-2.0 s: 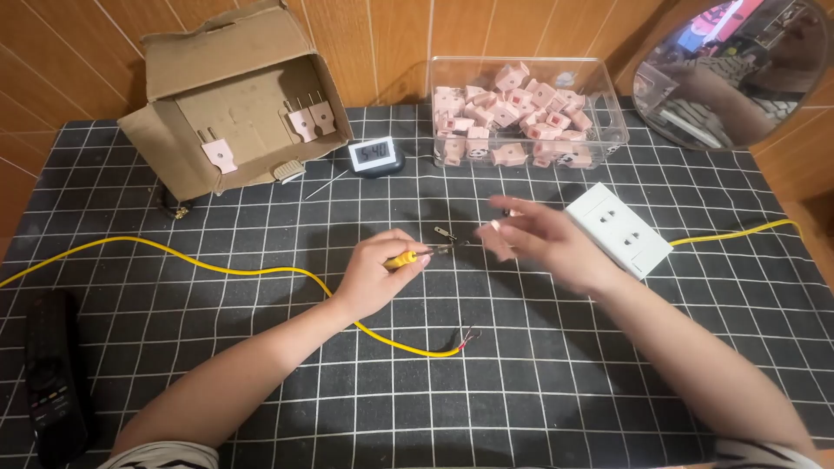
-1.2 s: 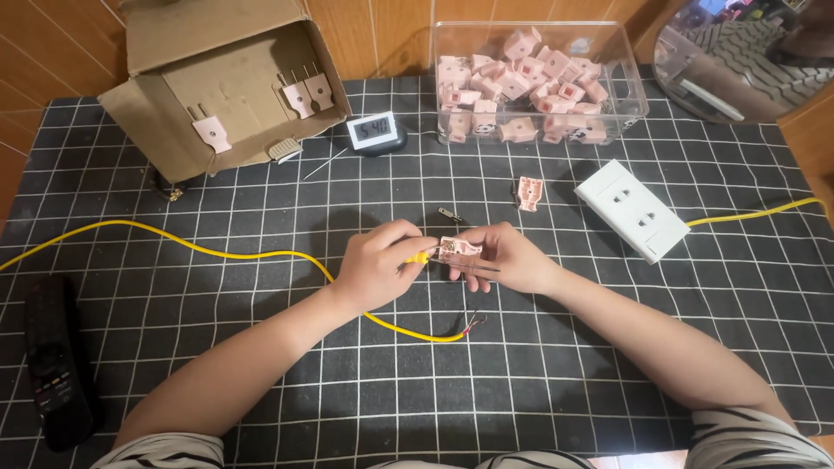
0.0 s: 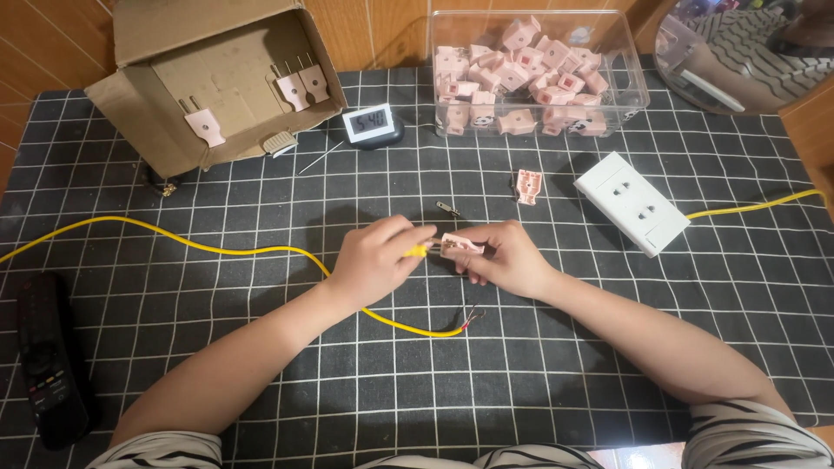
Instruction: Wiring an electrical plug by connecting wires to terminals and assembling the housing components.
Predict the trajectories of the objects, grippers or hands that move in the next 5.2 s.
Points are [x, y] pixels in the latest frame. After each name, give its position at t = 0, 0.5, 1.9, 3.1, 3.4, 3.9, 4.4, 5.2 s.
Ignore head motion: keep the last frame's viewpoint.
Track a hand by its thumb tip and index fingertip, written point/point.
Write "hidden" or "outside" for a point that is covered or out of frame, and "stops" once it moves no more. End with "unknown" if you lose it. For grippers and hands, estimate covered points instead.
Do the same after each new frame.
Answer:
yellow-handled screwdriver: [422, 250] [420, 215] [421, 222] [425, 224] [416, 210] [419, 220] [421, 266] [410, 267]
pink plug base half with terminals: [461, 245] [490, 198] [486, 201] [483, 207] [493, 193] [480, 202] [470, 212] [455, 236]
metal plug prong: [447, 208] [447, 208] [447, 208] [447, 208] [447, 208] [447, 208] [438, 232] [435, 235]
left hand: [419, 245]/[432, 233] [414, 225]/[415, 209] [415, 229]/[424, 216] [421, 236]/[434, 232] [408, 210]/[413, 196] [433, 229]/[425, 210] [424, 243]/[438, 230] [424, 239]/[431, 228]
right hand: [448, 256]/[438, 237] [479, 202]/[475, 194] [479, 206]/[479, 194] [476, 212]/[475, 208] [483, 189]/[479, 214] [472, 195]/[457, 204] [471, 202]/[457, 222] [451, 229]/[442, 250]

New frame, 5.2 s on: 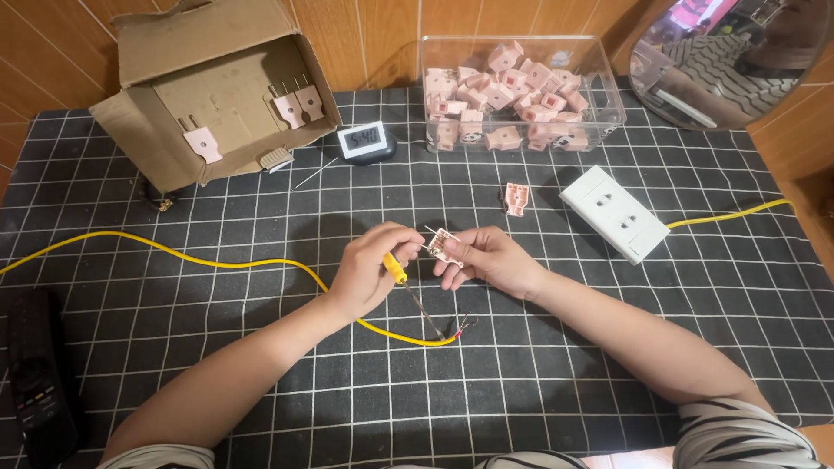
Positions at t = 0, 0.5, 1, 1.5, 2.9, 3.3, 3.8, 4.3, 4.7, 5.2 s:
yellow-handled screwdriver: [401, 278] [406, 280] [409, 278] [414, 211] [414, 235] [414, 233] [412, 231] [409, 236] [410, 235] [420, 234]
pink plug base half with terminals: [444, 248] [443, 251] [444, 248] [477, 204] [474, 209] [472, 211] stops
metal plug prong: [425, 246] [425, 249] [427, 244] [468, 197] [463, 199] [461, 201] stops
left hand: [415, 251]/[421, 240] [418, 253]/[425, 241] [420, 248]/[425, 234] [394, 225]/[405, 207] [410, 248]/[414, 236] [407, 249]/[410, 234] [406, 244]/[406, 231] [409, 251]/[420, 237] [406, 245]/[403, 236] [412, 251]/[419, 241]
right hand: [440, 240]/[432, 262] [437, 248]/[430, 266] [435, 255]/[429, 260] [471, 207]/[466, 200] [463, 215]/[463, 202] [463, 216]/[464, 201] [462, 220]/[463, 204] [458, 225]/[457, 213] stops

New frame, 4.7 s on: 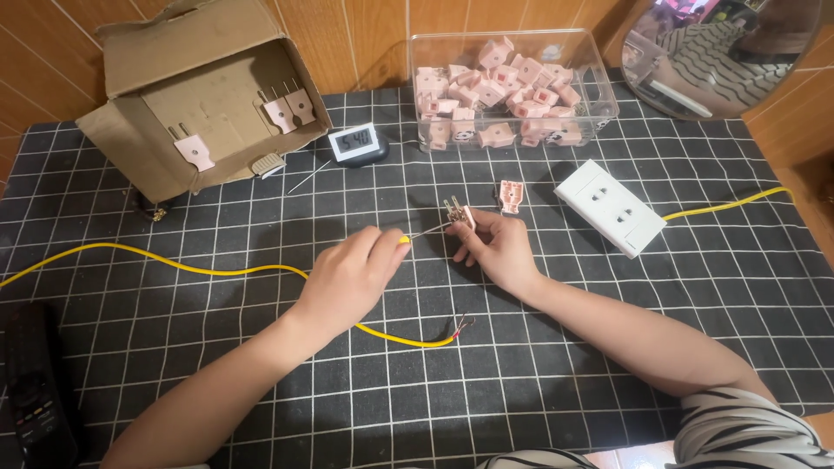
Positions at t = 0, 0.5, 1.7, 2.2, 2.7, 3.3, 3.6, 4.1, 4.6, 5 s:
yellow-handled screwdriver: [404, 240] [414, 238] [404, 220] [404, 220] [404, 220] [404, 220] [404, 220] [404, 220] [404, 220] [397, 222]
pink plug base half with terminals: [464, 219] [465, 217] [445, 253] [474, 218] [471, 221] [453, 234] [447, 235] [440, 248] [448, 228] [474, 187]
pink plug cover half: [511, 195] [511, 195] [438, 233] [430, 253] [429, 246] [428, 245] [426, 247] [435, 249] [446, 224] [473, 183]
metal plug prong: [450, 208] [453, 206] [429, 250] [466, 197] [466, 199] [446, 212] hidden hidden hidden hidden
left hand: [402, 249]/[398, 239] [408, 255]/[415, 245] [419, 258]/[422, 244] [434, 286]/[437, 262] [433, 269]/[425, 245] [428, 271]/[426, 224] [429, 268]/[427, 225] [428, 265]/[440, 240] [437, 274]/[447, 230] [378, 248]/[397, 231]
right hand: [461, 226]/[459, 213] [460, 224]/[457, 215] [444, 266]/[449, 261] [469, 209]/[455, 217] [467, 213]/[452, 217] [454, 227]/[437, 227] [458, 226]/[434, 227] [449, 238]/[425, 237] [445, 238]/[434, 222] [477, 191]/[471, 178]

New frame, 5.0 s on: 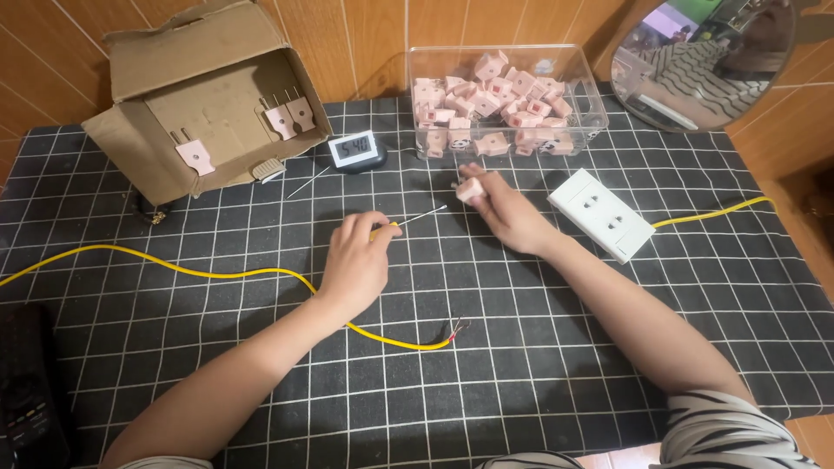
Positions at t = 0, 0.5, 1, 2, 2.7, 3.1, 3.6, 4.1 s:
yellow-handled screwdriver: [395, 225] [380, 214] [384, 214] [384, 214] [384, 214] [384, 214] [372, 197] [389, 216]
pink plug base half with terminals: [470, 193] [447, 233] [463, 215] [435, 234] [422, 250] [424, 247] [451, 214] [449, 215]
pink plug cover half: [469, 189] [445, 230] [461, 213] [435, 231] [420, 247] [423, 246] [450, 212] [448, 214]
small dark screw: hidden hidden hidden [422, 248] [423, 249] [423, 250] [450, 212] [449, 215]
left hand: [375, 252]/[395, 235] [364, 235]/[382, 218] [415, 257]/[421, 242] [413, 253]/[418, 246] [427, 255]/[419, 233] [410, 235]/[414, 229] [355, 199]/[359, 194] [383, 227]/[389, 207]
right hand: [473, 196]/[467, 184] [450, 241]/[446, 226] [468, 210]/[446, 209] [428, 246]/[426, 228] [418, 269]/[412, 241] [422, 262]/[416, 239] [450, 222]/[441, 211] [448, 226]/[439, 211]

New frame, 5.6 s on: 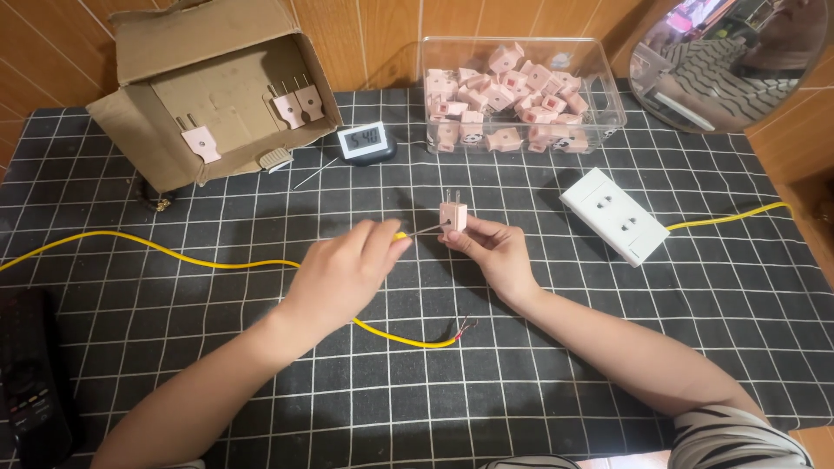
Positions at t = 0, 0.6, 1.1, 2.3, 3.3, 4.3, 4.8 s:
pink plug base half with terminals: [456, 218] [456, 218] [456, 217] [456, 216] [483, 199] [440, 265] [247, 123]
pink plug cover half: [450, 218] [450, 217] [448, 217] [450, 216] [477, 199] [438, 265] [247, 123]
left hand: [401, 246]/[396, 228] [393, 243]/[394, 231] [393, 232]/[381, 222] [391, 225]/[378, 219] [403, 234]/[410, 229] [420, 264]/[438, 249] [242, 128]/[234, 108]
right hand: [446, 234]/[449, 211] [446, 233]/[449, 213] [446, 233]/[449, 212] [448, 233]/[451, 211] [476, 222]/[483, 191] [433, 274]/[429, 253] [433, 279]/[419, 257]

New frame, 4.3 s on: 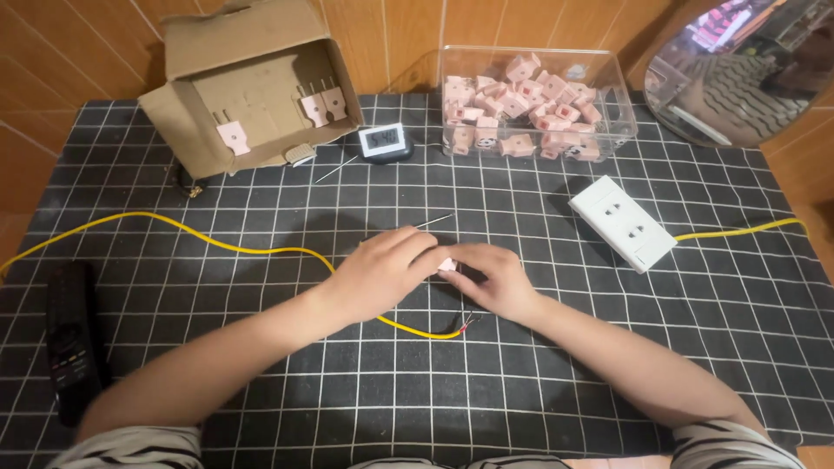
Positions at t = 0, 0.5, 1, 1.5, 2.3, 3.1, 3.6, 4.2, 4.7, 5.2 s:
yellow-handled screwdriver: [420, 225] [420, 225] [420, 225] [420, 225] [420, 225] hidden hidden hidden [425, 224] [407, 199]
pink plug base half with terminals: [447, 264] [281, 126] [264, 140] [269, 144] [269, 130] stops
pink plug cover half: [446, 264] [281, 126] [264, 140] [269, 144] [269, 129] stops
whole pink two-pin plug: hidden hidden hidden hidden hidden hidden hidden [497, 200] [477, 211] [497, 195]
left hand: [429, 265]/[447, 251] [275, 131]/[270, 113] [232, 125]/[243, 129] [245, 134]/[257, 135] [481, 138]/[473, 113] [528, 164]/[523, 130] [525, 164]/[516, 140] [495, 207]/[482, 205] [411, 247]/[420, 222] [416, 218]/[398, 208]
right hand: [441, 275]/[439, 255] [441, 279]/[429, 258] [444, 273]/[432, 263] [445, 273]/[434, 265] [446, 271]/[434, 267] [447, 269]/[435, 265] [447, 267]/[437, 263] [501, 210]/[468, 198] [491, 212]/[469, 209] [511, 201]/[492, 189]

